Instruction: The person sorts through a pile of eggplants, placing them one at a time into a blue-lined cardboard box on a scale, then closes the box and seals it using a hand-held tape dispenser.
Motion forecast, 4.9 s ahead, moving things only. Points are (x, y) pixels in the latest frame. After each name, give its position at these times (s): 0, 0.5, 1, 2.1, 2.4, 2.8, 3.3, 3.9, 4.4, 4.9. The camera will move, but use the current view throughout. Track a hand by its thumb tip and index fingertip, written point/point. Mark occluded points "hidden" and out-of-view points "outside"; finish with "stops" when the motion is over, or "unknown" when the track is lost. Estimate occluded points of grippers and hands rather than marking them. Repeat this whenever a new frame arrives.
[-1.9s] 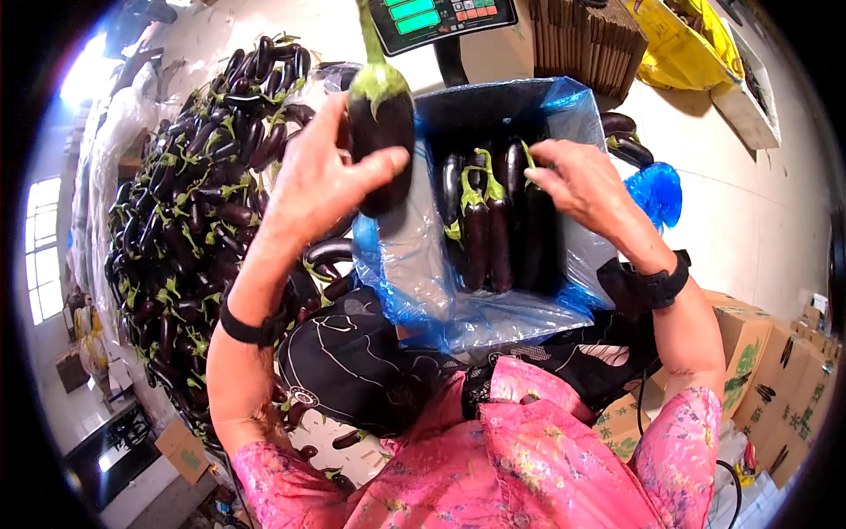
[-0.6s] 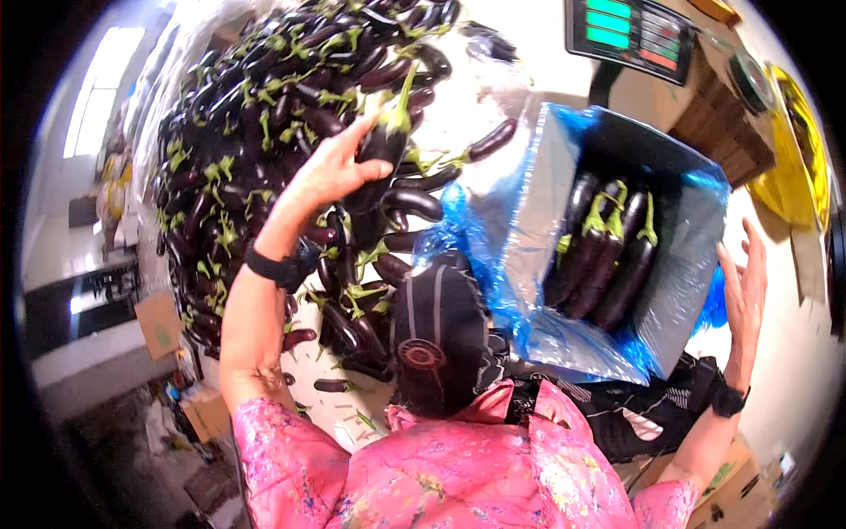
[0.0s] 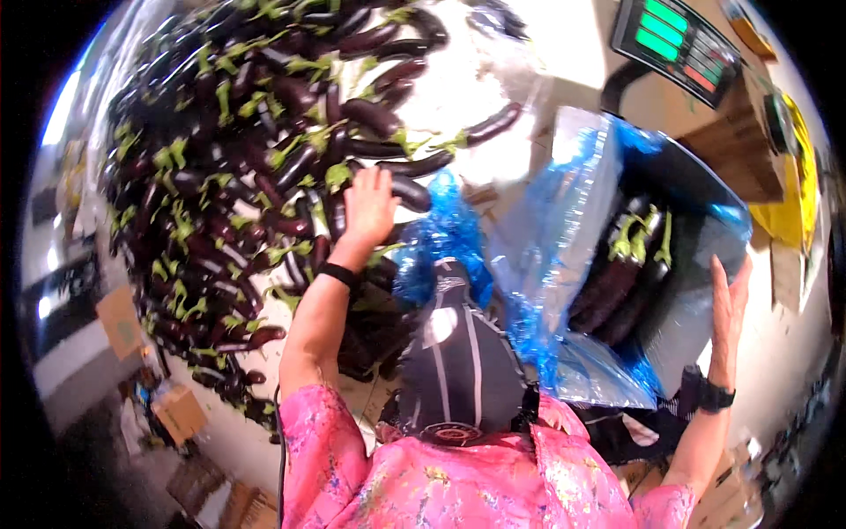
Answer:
curved glossy purple eggplant: (402, 190) (380, 176) (637, 302) (602, 336) stops
left hand: (395, 201)/(385, 178) (373, 200)/(363, 185) (601, 322)/(659, 271) (581, 442)/(623, 405) (615, 360)/(653, 314) (461, 159)/(462, 122) (343, 263)/(342, 256) (366, 265)/(345, 245) (443, 249)/(450, 228) (425, 230)/(431, 218)
right hand: (719, 259)/(736, 242) (705, 251)/(728, 236) (696, 242)/(718, 232) (731, 258)/(753, 236) (727, 260)/(745, 237) (726, 258)/(740, 233) (720, 249)/(730, 231) (727, 248)/(745, 244) stops

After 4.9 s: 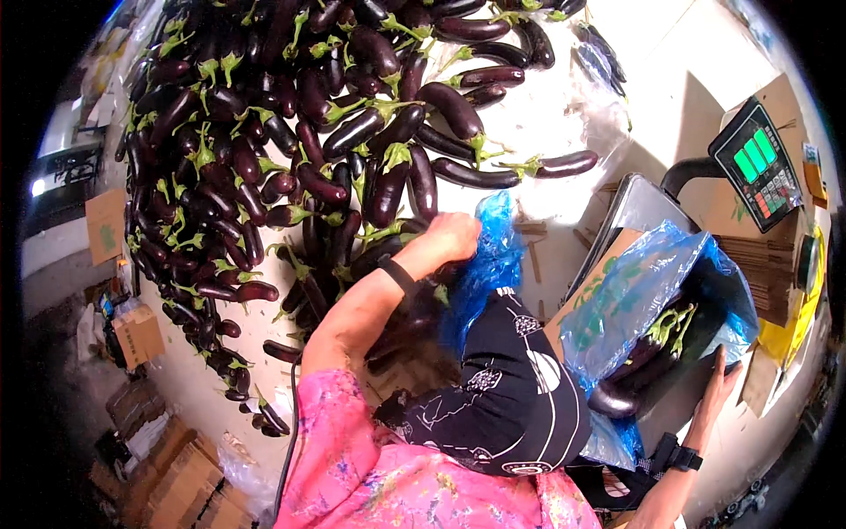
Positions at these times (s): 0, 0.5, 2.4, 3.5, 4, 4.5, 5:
curved glossy purple eggplant: (611, 399) (611, 399) (584, 378) (579, 372) (596, 387) (584, 381) (713, 432)
thick glossy dark eggplant: (399, 128) (408, 124) (720, 418) (682, 331) (687, 364) (683, 332) (727, 379)
left hand: (463, 238)/(472, 228) (406, 141)/(394, 122) (689, 369)/(726, 388) (628, 371)/(647, 370) (659, 367)/(690, 366) (641, 362)/(661, 366) (716, 401)/(754, 314)
right hand: (725, 351)/(736, 353) (721, 357)/(733, 364) (587, 385)/(591, 365) (584, 382)/(578, 365) (609, 382)/(606, 374) (588, 398)/(590, 362) (690, 454)/(695, 402)

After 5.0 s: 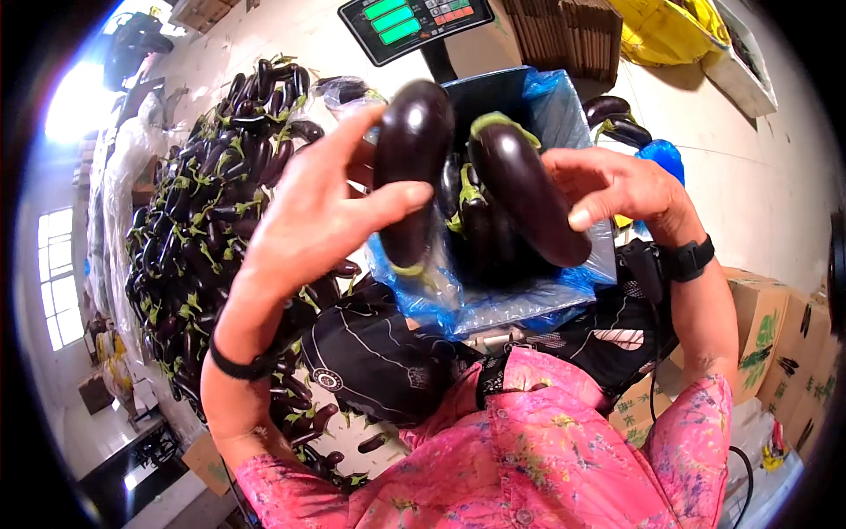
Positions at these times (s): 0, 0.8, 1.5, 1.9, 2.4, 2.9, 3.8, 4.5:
curved glossy purple eggplant: (529, 192) (530, 165) (497, 277) (498, 273) (514, 272) (514, 272) (514, 272) hidden
thick glossy dark eggplant: (411, 172) (437, 186) (446, 190) (443, 178) (443, 178) (443, 178) hidden hidden
blue plastic liner bag: (489, 205) (489, 205) (489, 205) (489, 205) (486, 196) (489, 204) (484, 217) (503, 246)
left hand: (419, 194)/(392, 115) (457, 170)/(437, 138) (448, 170)/(454, 144) (411, 145)/(413, 122) (402, 139)/(398, 112) (389, 128)/(387, 124) (427, 225)/(436, 202) (474, 241)/(475, 208)
right hand: (578, 231)/(527, 194) (533, 176)/(523, 153) (529, 274)/(496, 251) (523, 263)/(502, 241) (547, 206)/(534, 173) (568, 120)/(568, 128) (528, 246)/(513, 224) (557, 251)/(557, 214)

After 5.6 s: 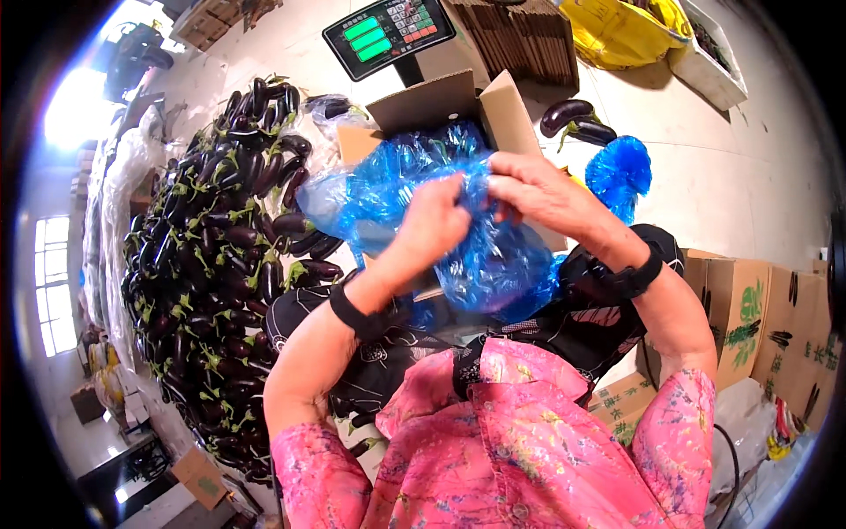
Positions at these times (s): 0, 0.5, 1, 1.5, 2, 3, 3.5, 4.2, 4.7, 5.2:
blue plastic liner bag: (449, 218) (434, 184) (466, 196) (477, 179) (465, 174) (464, 201) (460, 203) (460, 222) (464, 187) (464, 187)
left hand: (470, 205)/(471, 190) (492, 230)/(501, 175) (406, 215)/(403, 208) (483, 182)/(488, 183) (488, 253)/(490, 252) (455, 185)/(454, 184) (436, 159)/(437, 149) (418, 180)/(437, 153) (430, 184)/(439, 152) (455, 232)/(440, 157)
right hand: (493, 187)/(498, 196) (463, 212)/(471, 193) (480, 175)/(479, 170) (447, 176)/(451, 172) (448, 209)/(450, 205) (468, 147)/(467, 137) (450, 175)/(439, 121) (458, 184)/(461, 172) (495, 288)/(484, 249) (490, 255)/(466, 195)

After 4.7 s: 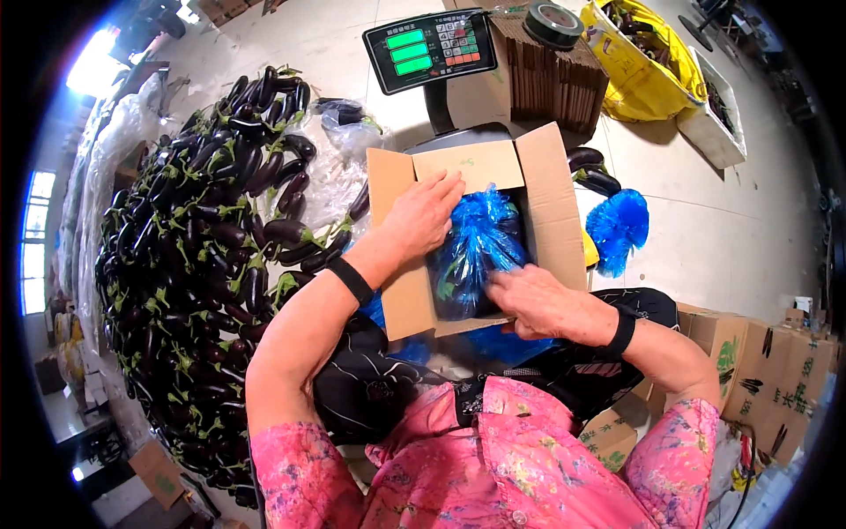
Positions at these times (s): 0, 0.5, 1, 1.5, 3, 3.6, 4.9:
brown cardboard box: (476, 238) (473, 234) (460, 237) (458, 249) (459, 208) stops
left hand: (444, 217)/(458, 185) (463, 269)/(458, 190) unknown
right hand: (499, 330)/(493, 291) (494, 295)/(477, 232) (511, 245)/(530, 206) (479, 325)/(491, 252) (468, 202)/(487, 141) (460, 195)/(475, 118) (618, 217)/(623, 208)

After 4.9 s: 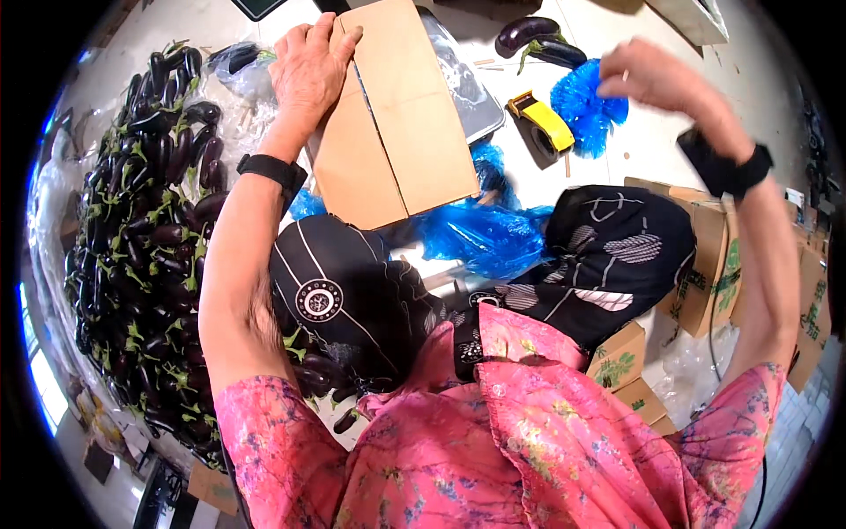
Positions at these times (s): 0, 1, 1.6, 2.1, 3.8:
crumpled blue plastic bags: (484, 238) (496, 244) (497, 243) (505, 249) (508, 233)
left hand: (361, 39)/(336, 14) (349, 40)/(343, 22) (355, 42)/(347, 20) (347, 45)/(350, 23) (355, 39)/(332, 17)
right hand: (601, 94)/(605, 83) (444, 293)/(445, 279) (424, 290)/(417, 267) (425, 247)/(440, 248) (416, 246)/(401, 235)

